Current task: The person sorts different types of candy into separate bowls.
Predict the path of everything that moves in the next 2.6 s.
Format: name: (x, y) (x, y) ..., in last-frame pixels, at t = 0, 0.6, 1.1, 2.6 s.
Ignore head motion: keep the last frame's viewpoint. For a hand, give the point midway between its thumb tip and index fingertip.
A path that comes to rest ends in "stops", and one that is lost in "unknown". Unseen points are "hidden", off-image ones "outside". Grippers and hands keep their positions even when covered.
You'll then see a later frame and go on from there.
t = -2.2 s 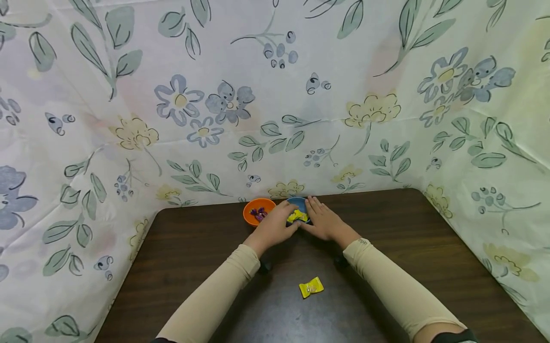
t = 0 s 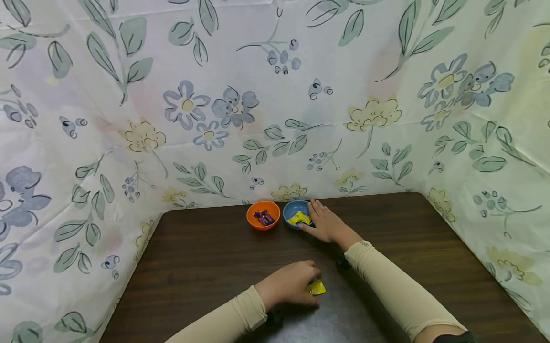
yellow wrapped candy: (315, 288) (316, 288) (317, 289) (286, 233)
left hand: (320, 295) (319, 295) (318, 294) (287, 237)

